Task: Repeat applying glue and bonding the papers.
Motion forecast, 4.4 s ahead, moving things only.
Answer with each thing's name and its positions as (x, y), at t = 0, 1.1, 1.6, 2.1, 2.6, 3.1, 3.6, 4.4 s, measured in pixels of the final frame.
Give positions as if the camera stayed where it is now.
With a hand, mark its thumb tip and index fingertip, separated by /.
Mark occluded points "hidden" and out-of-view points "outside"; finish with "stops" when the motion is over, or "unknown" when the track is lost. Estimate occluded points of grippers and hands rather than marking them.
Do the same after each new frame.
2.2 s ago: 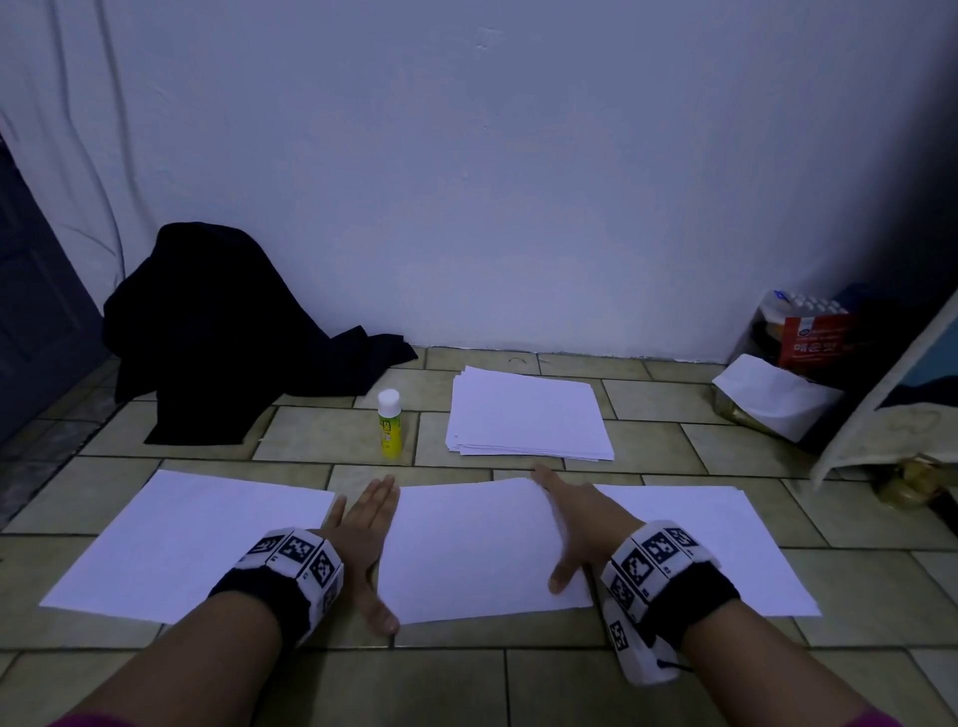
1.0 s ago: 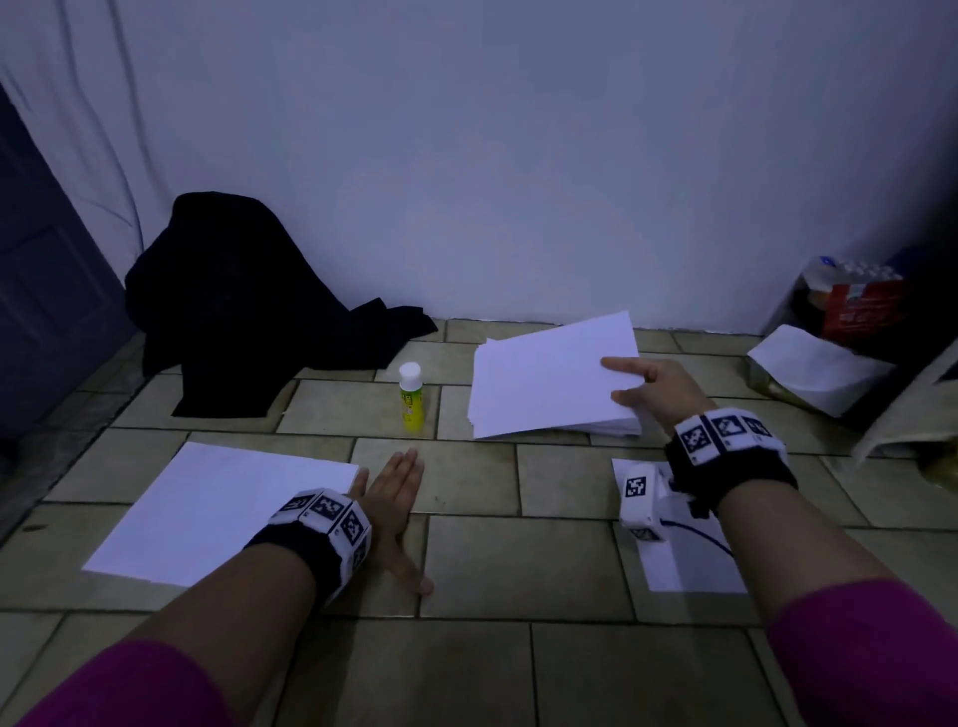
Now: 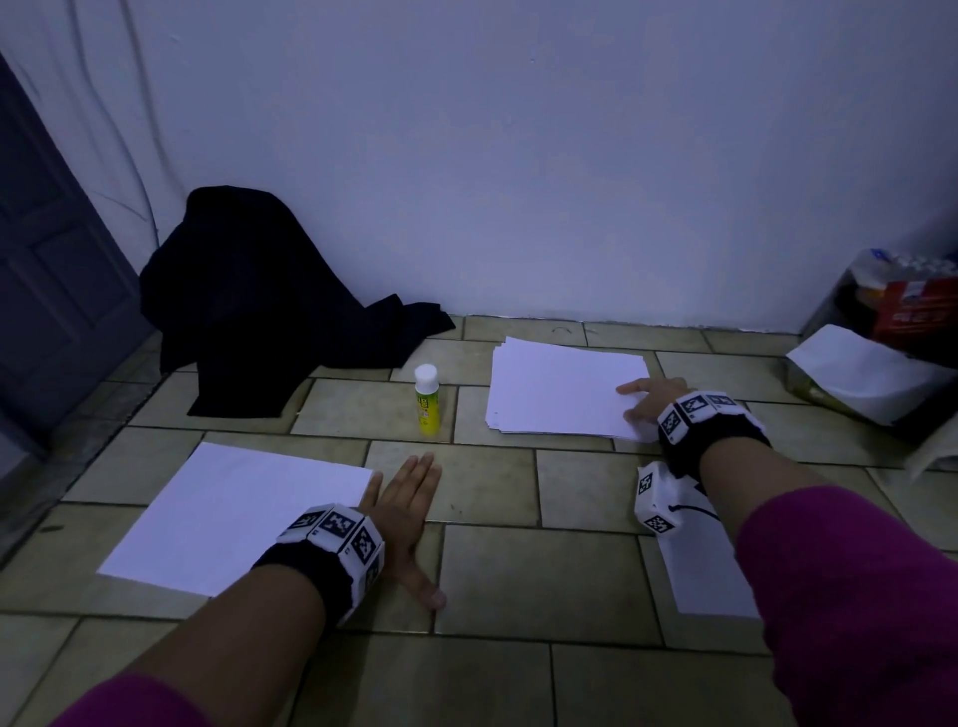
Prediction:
white paper sheet: (233, 514) (233, 514) (235, 522) (253, 521) (267, 519) (277, 517) (278, 424) (485, 539)
left hand: (455, 606)/(439, 462) (445, 595)/(432, 473) (301, 581)/(294, 510) (325, 541)/(307, 474) (317, 518)/(301, 483) (313, 527)/(298, 502) (251, 475)/(254, 427) (505, 551)/(512, 527)
right hand: (626, 412)/(620, 388) (600, 600)/(664, 474) (599, 597)/(664, 474) (601, 599)/(664, 476) (599, 598)/(661, 475) (600, 600)/(661, 475) (599, 599)/(661, 474) (603, 532)/(658, 515)

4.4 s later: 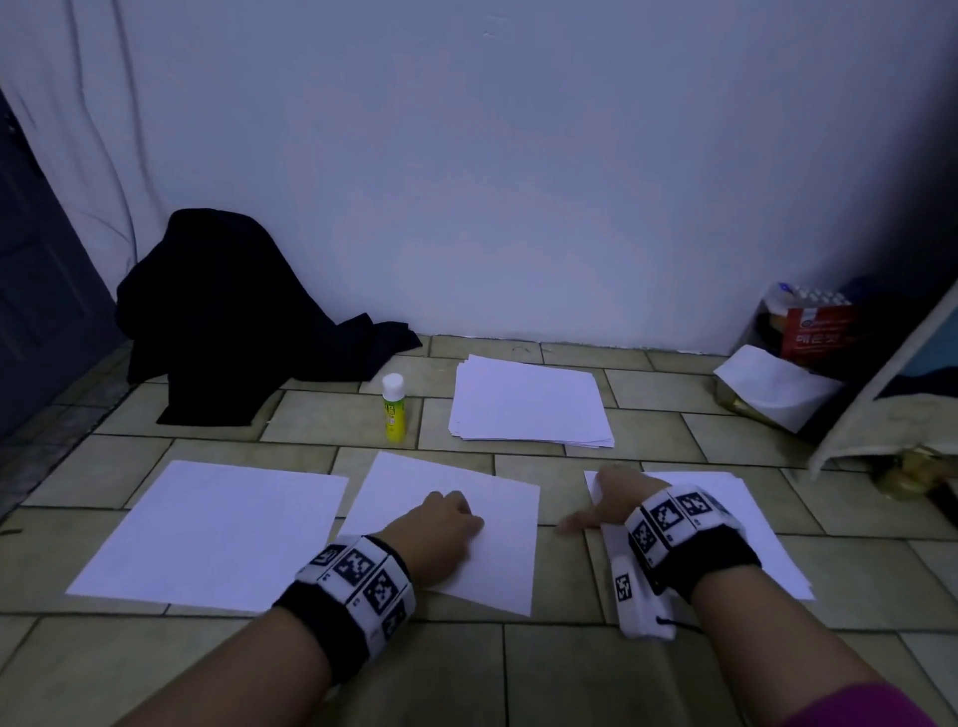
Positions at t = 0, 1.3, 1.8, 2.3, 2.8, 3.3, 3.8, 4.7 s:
white paper sheet: (445, 532) (453, 522) (454, 525) (454, 530) (448, 549) (470, 539) (480, 538) (464, 543)
yellow glue stick: (394, 408) (491, 415) (513, 436) (549, 510) (541, 429) (463, 425) (531, 476) (522, 436)
left hand: (463, 544)/(471, 524) (466, 559)/(465, 500) (450, 532)/(465, 492) (425, 515)/(469, 494) (458, 546)/(448, 501) (470, 552)/(442, 510) (451, 532)/(473, 487) (466, 545)/(481, 499)
right hand: (553, 526)/(603, 510) (482, 422)/(484, 397) (510, 450)/(508, 428) (544, 531)/(540, 502) (528, 430)/(548, 411) (458, 435)/(464, 415) (530, 489)/(519, 463) (516, 445)/(520, 423)

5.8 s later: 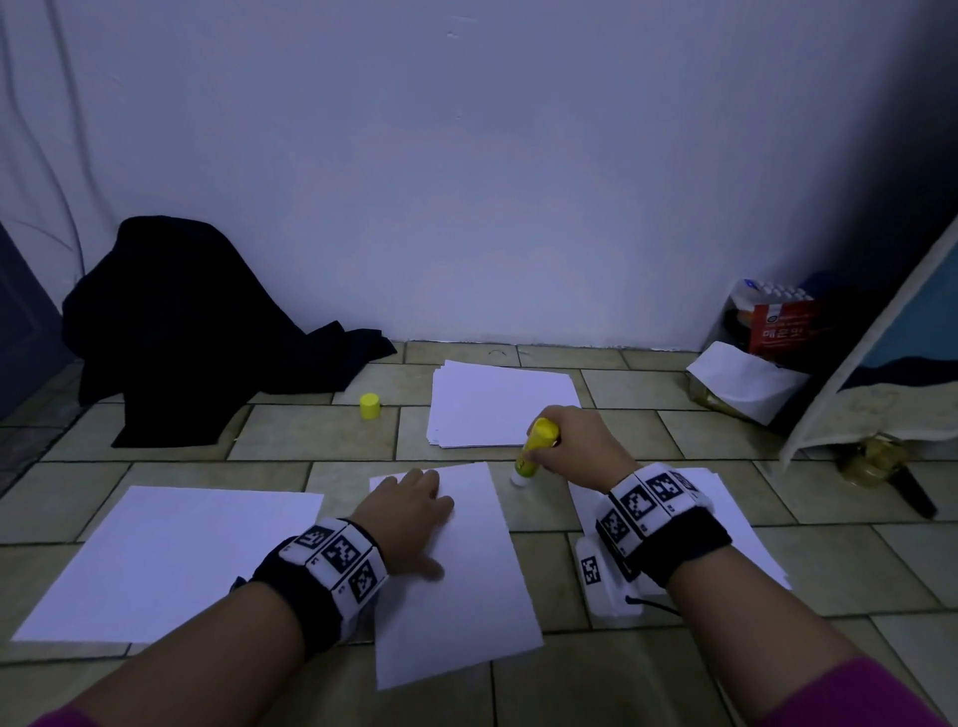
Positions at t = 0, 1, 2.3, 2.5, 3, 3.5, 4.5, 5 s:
white paper sheet: (449, 564) (468, 565) (435, 530) stops
white paper sheet: (711, 517) (711, 517) (711, 517) (711, 517) (711, 517) (652, 524) (660, 509) (512, 498)
yellow glue stick: (534, 451) (508, 484) (417, 420) (386, 423) (377, 420) stops
left hand: (447, 565)/(451, 504) (431, 549)/(423, 497) (408, 558)/(385, 490) (405, 561)/(387, 487) (411, 558)/(385, 489) (425, 562)/(392, 489) (399, 567)/(396, 484) (404, 584)/(392, 486)
right hand: (529, 450)/(531, 434) (506, 491)/(501, 469) (409, 440)/(419, 419) (389, 437)/(393, 412) (396, 431)/(414, 399) (573, 537)/(595, 474) (650, 504)/(640, 490) (487, 493)/(496, 447)

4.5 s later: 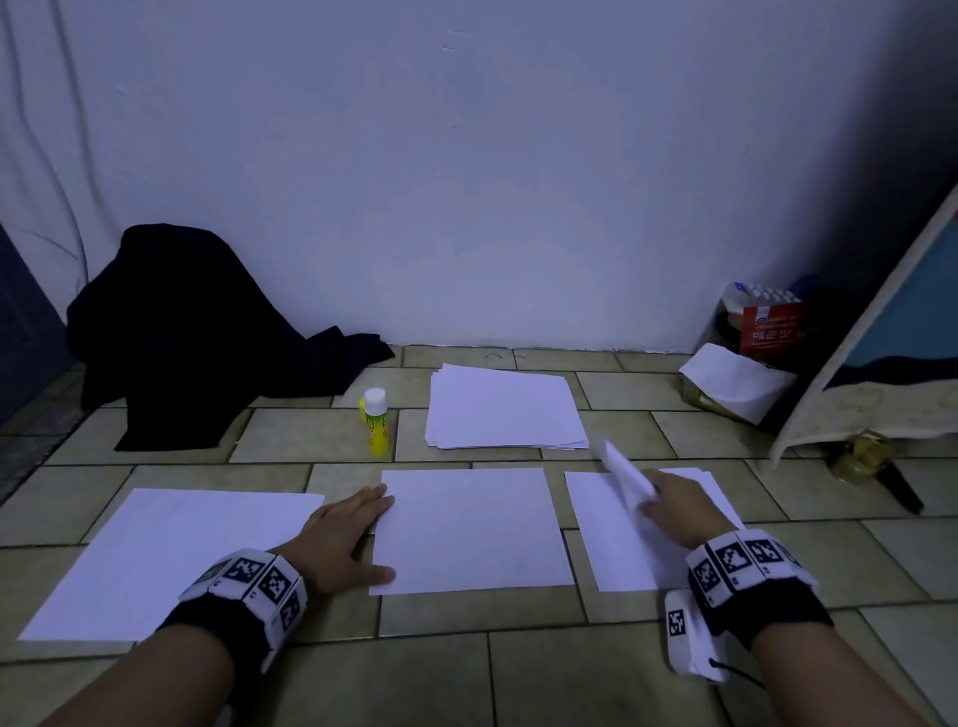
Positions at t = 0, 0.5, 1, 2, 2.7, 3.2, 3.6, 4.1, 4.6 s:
white paper sheet: (651, 502) (507, 489) (479, 505) (481, 506) (479, 512) (482, 509) (481, 510) (481, 509) (476, 520)
left hand: (399, 565)/(395, 484) (404, 581)/(391, 487) stops
right hand: (644, 502)/(635, 488) (484, 491)/(493, 446) (442, 508)/(451, 480) (429, 518)/(444, 481) (425, 533)/(431, 497) (430, 521)/(438, 490) (427, 519)/(439, 489) (421, 526)/(437, 481) (423, 534)/(426, 508)

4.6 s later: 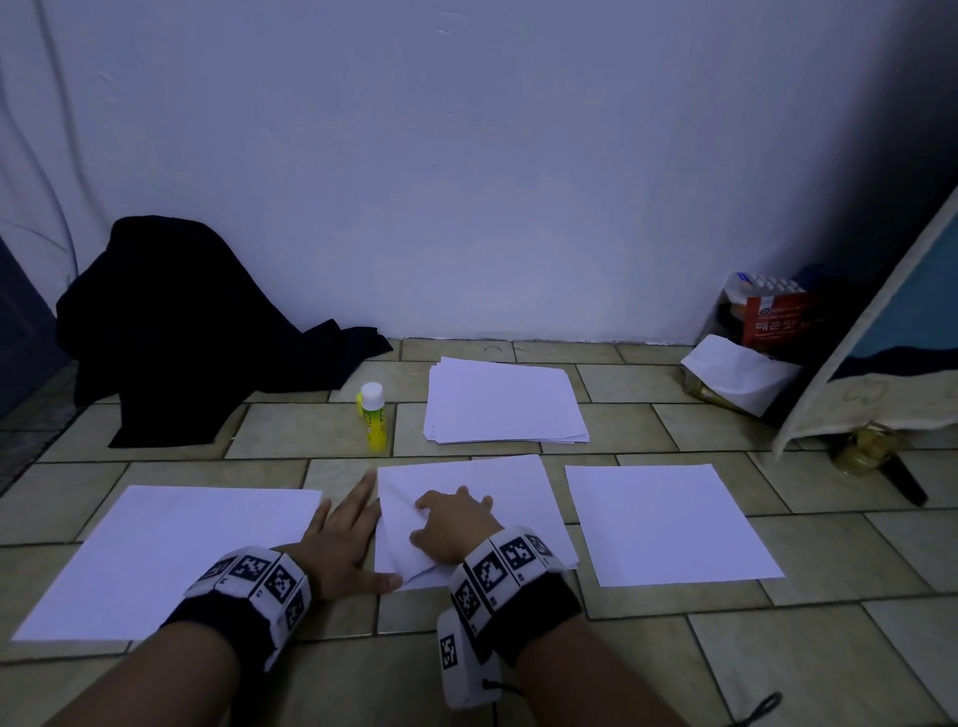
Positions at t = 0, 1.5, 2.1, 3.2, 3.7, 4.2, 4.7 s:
white paper sheet: (474, 517) (470, 522) (470, 521) (453, 551) (441, 561) (451, 559) (447, 554)
left hand: (403, 582)/(388, 482) (391, 618)/(367, 466) (403, 562)/(391, 474) (430, 540)/(437, 501) (414, 579)/(389, 476) (413, 577)/(385, 478) (397, 539)/(404, 489)
right hand: (422, 530)/(424, 504) (426, 538)/(421, 504) (411, 533)/(422, 490) (481, 537)/(479, 489) (397, 565)/(404, 479) (450, 515)/(474, 452) (442, 512)/(442, 492)

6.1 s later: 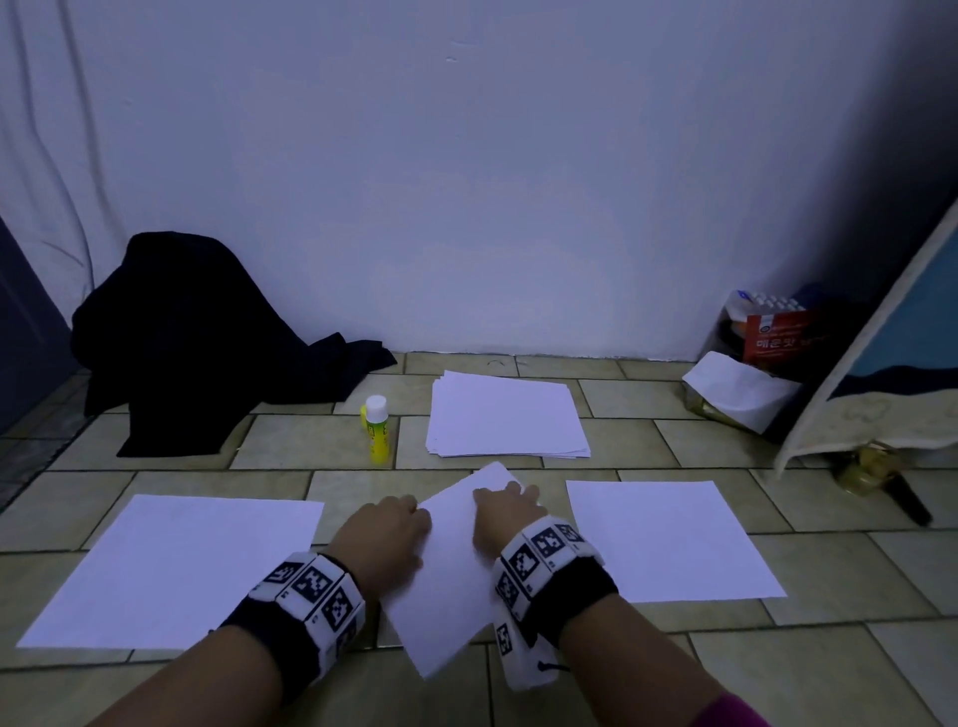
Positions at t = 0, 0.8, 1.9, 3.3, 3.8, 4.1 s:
white paper sheet: (461, 562) (445, 582) (457, 535) (460, 531) (491, 496) (514, 417)
left hand: (424, 552)/(427, 518) (419, 633)/(404, 492) (400, 590)/(390, 487) (408, 589)/(382, 489) (407, 571)/(384, 487) (410, 568)/(384, 487)
right hand: (484, 529)/(484, 504) (451, 583)/(478, 479) (519, 571)/(514, 467) (508, 526)/(509, 470) (552, 502)/(534, 466) (569, 435)/(559, 402)

